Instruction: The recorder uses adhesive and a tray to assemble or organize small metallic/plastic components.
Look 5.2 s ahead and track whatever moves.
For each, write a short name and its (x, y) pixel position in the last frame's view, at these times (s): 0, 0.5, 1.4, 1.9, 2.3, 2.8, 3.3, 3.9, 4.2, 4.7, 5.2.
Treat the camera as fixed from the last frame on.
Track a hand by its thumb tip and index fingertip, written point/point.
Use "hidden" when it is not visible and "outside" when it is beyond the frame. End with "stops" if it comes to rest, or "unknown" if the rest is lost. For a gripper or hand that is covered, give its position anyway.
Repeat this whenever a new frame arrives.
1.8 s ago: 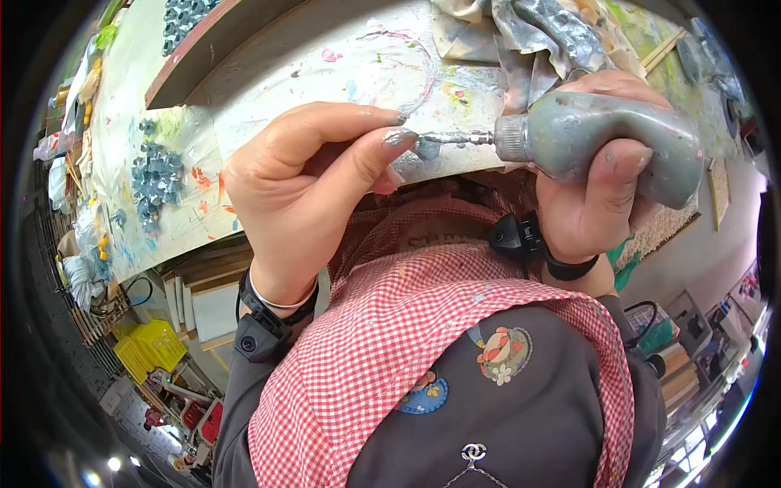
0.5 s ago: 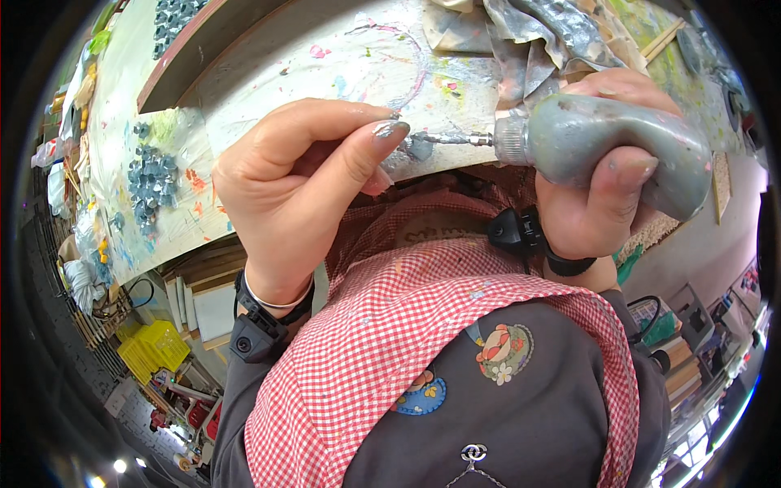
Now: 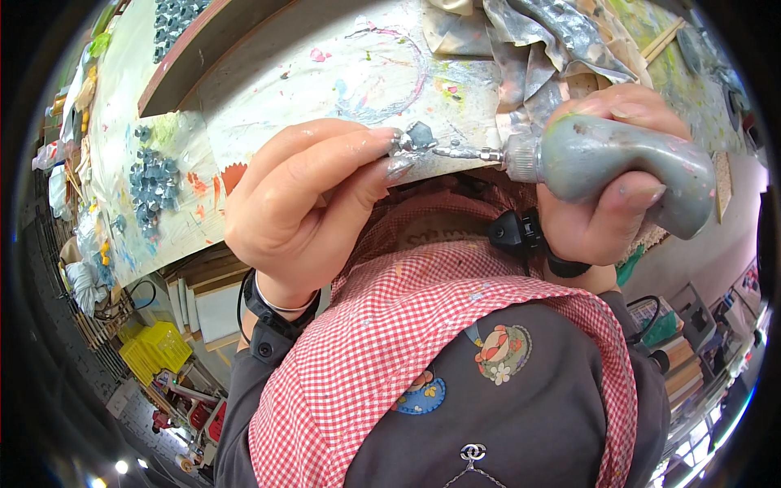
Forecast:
gray squeeze bottle: (610, 160) (599, 153) (596, 150) (606, 154) (607, 160) (610, 164) (587, 153) (593, 146) (597, 136) (596, 134) (602, 146)
left hand: (373, 160)/(371, 138) (383, 171)/(381, 140) (389, 172)/(386, 143) (385, 172)/(383, 141) (381, 165)/(376, 141) (383, 141)/(381, 123) (387, 137)/(383, 120) (381, 145)/(380, 126) (387, 149)/(380, 129) (382, 146)/(384, 133) (388, 135)/(380, 122)
right hand: (640, 193)/(618, 91) (626, 196)/(595, 95) (630, 229)/(618, 121) (620, 220)/(605, 109) (644, 213)/(629, 120) (639, 203)/(615, 95) (611, 218)/(597, 101) (612, 194)/(595, 108) (639, 155)/(611, 95) (625, 170)/(597, 104) (654, 203)/(623, 107)

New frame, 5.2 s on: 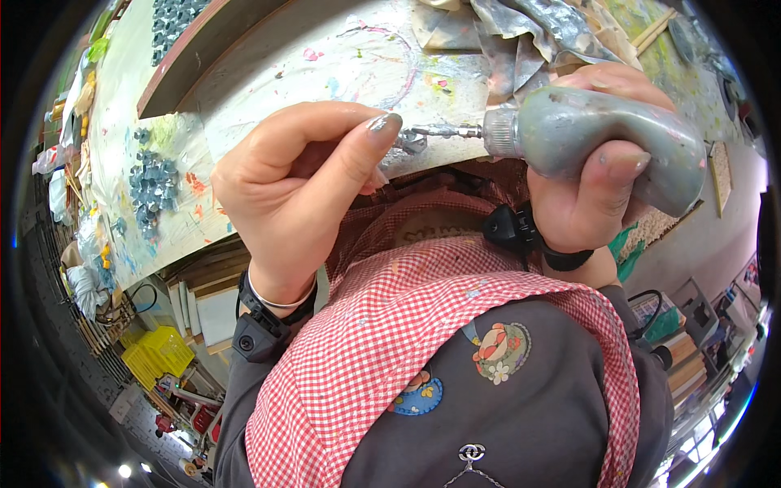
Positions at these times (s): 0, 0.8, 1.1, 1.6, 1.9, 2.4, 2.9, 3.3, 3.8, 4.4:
gray squeeze bottle: (593, 133) (589, 140) (612, 140) (592, 121) (594, 130) (601, 142) (609, 149) (630, 142) (625, 153) (603, 141)
small blue-gray component: (411, 142) (406, 134) (396, 116) (401, 120) (398, 122) (405, 123) (406, 128) (377, 115) (111, 136) (175, 74)
left hand: (380, 131)/(372, 118) (364, 125)/(361, 113) (353, 134)/(349, 113) (351, 144)/(353, 121) (347, 146)/(354, 123) (352, 146)/(356, 124) (358, 152)/(359, 129) (358, 140)/(347, 112) (128, 142)/(113, 137) (170, 95)/(170, 87)
right hand: (648, 189)/(613, 94) (606, 187)/(599, 103) (634, 184)/(603, 90) (628, 142)/(594, 82) (628, 157)/(599, 88) (626, 187)/(607, 108) (622, 185)/(598, 87) (664, 177)/(633, 90) (650, 170)/(630, 113) (632, 158)/(606, 108)

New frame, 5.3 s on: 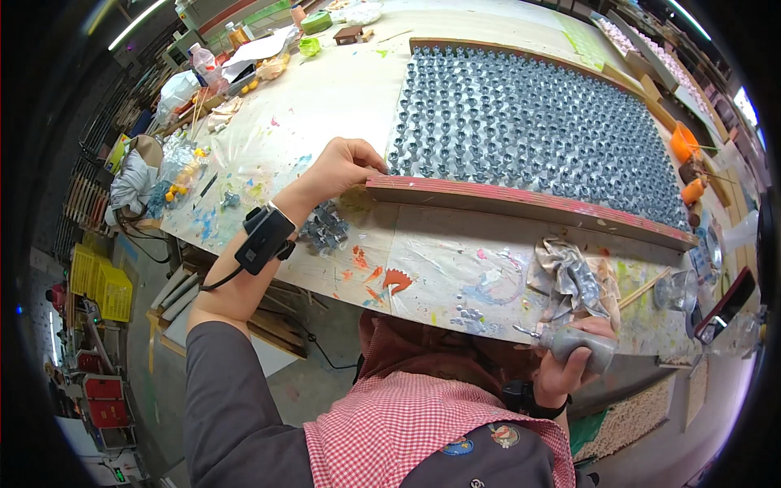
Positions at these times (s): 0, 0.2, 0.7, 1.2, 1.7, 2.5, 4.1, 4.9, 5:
gray squeeze bottle: (577, 345) (578, 343) (579, 341) (600, 362) (670, 354) (682, 326) (644, 341) (642, 347) (645, 355)
left hand: (382, 178)/(386, 172) (382, 179)/(385, 175) (371, 176)/(372, 174) (366, 168)/(366, 167) (349, 166)/(349, 164) (354, 232)/(364, 217) (640, 367)/(650, 340) (634, 369)/(650, 340) (636, 377)/(652, 347)
right hand: (587, 353)/(586, 332) (587, 352)/(586, 330) (584, 346)/(587, 326) (599, 367)/(616, 333) (669, 353)/(680, 342) (661, 351)/(669, 339) (693, 285)/(695, 277) (741, 355)/(746, 371) unknown

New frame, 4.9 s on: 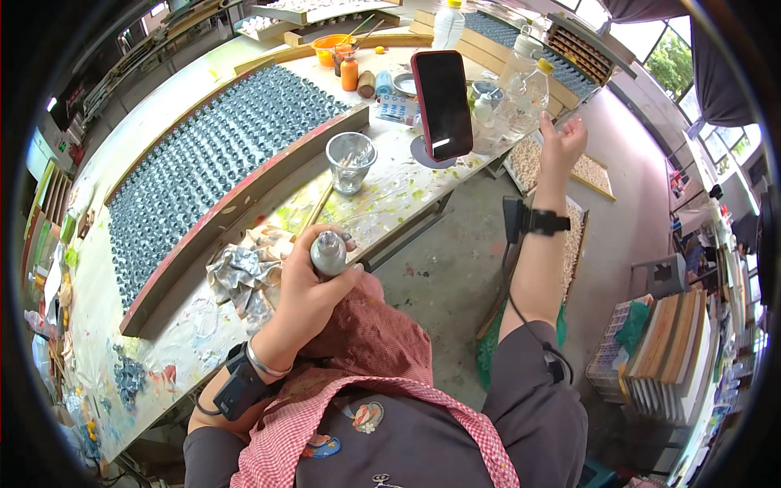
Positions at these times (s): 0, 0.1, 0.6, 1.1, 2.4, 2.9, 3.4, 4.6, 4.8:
gray squeeze bottle: (328, 253) (332, 256) (338, 254) (342, 252) (340, 227) (334, 215) (328, 221) (335, 228) (335, 228)
clear plastic bottle with yellow cap: (527, 98) (527, 98) (542, 111) (495, 179) (454, 170) (539, 156) (534, 103) (525, 112) (523, 108)
left hand: (358, 270)/(345, 235) (362, 275)/(349, 239) (371, 276)/(358, 238) (372, 272)/(359, 237) (373, 245)/(354, 213) (361, 229)/(345, 206) (357, 236)/(325, 198) (288, 304)/(238, 258) (195, 336)/(153, 324)
right hand: (543, 114)/(574, 115) (539, 102)/(580, 109) (539, 105)/(568, 105) (510, 176)/(504, 123) (475, 168)/(425, 122) (552, 167)/(565, 121) (532, 103)/(561, 95) (540, 111)/(549, 111) (562, 123)/(578, 117)

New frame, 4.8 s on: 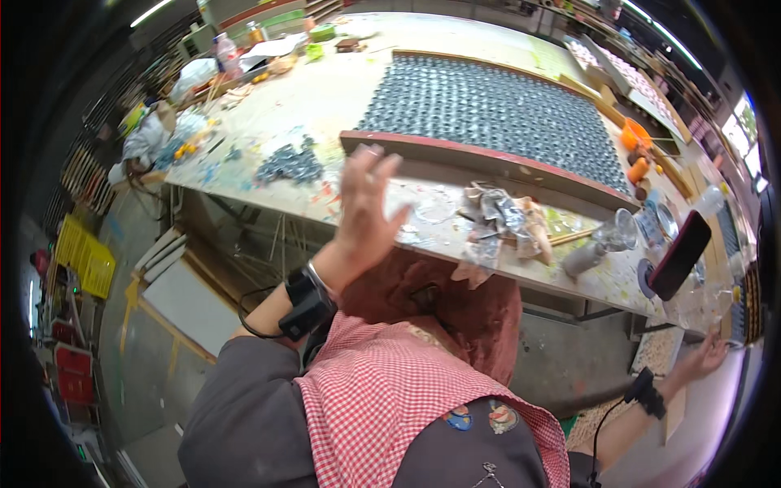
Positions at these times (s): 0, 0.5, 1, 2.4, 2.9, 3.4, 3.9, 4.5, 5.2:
wooden tray of blue-gray components: (494, 117) (494, 117) (494, 117) (494, 117) (507, 132) (504, 134) (502, 135) (503, 130) (525, 59)
pile of small blue-gray components: (289, 165) (260, 162) (273, 137) (262, 146) stops
left hand: (408, 205)/(399, 161) (312, 146)/(314, 137) (282, 151)/(275, 135) (312, 144)/(312, 141) (335, 145)/(339, 155) (329, 137)/(338, 165) (353, 149)/(353, 151) (341, 145)/(347, 139) (266, 43)/(287, 44)
right hand: (716, 333)/(724, 339) (704, 334)/(715, 324) (679, 309)/(691, 293) (656, 177)/(646, 197) (638, 181)/(633, 198) (633, 184)/(631, 206) (628, 214)/(625, 217) (632, 204)/(628, 207) (697, 183)/(695, 187)

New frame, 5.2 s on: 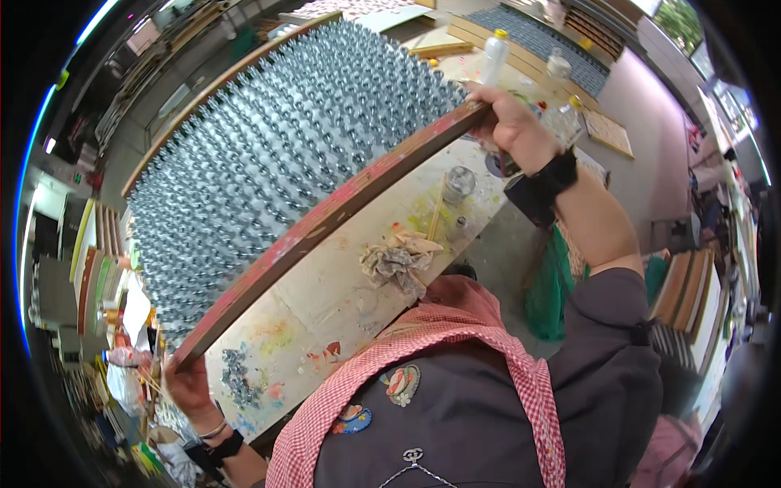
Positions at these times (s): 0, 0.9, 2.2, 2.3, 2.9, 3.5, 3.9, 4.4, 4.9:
wooden tray of blue-gray components: (278, 165) (363, 205) (369, 154) (380, 144) (609, 23) outside outside outside outside
left hand: (171, 361)/(177, 344) (149, 267)/(158, 261) (172, 218)/(173, 211) (179, 211)/(182, 197) (470, 49)/(467, 33) outside outside outside outside
right hand: (472, 91)/(473, 94) (689, 309)/(679, 303) (652, 275)/(645, 275) (646, 266)/(640, 268) (717, 145)/(715, 149) (698, 90)/(697, 92) (678, 37)/(677, 38) outside outside

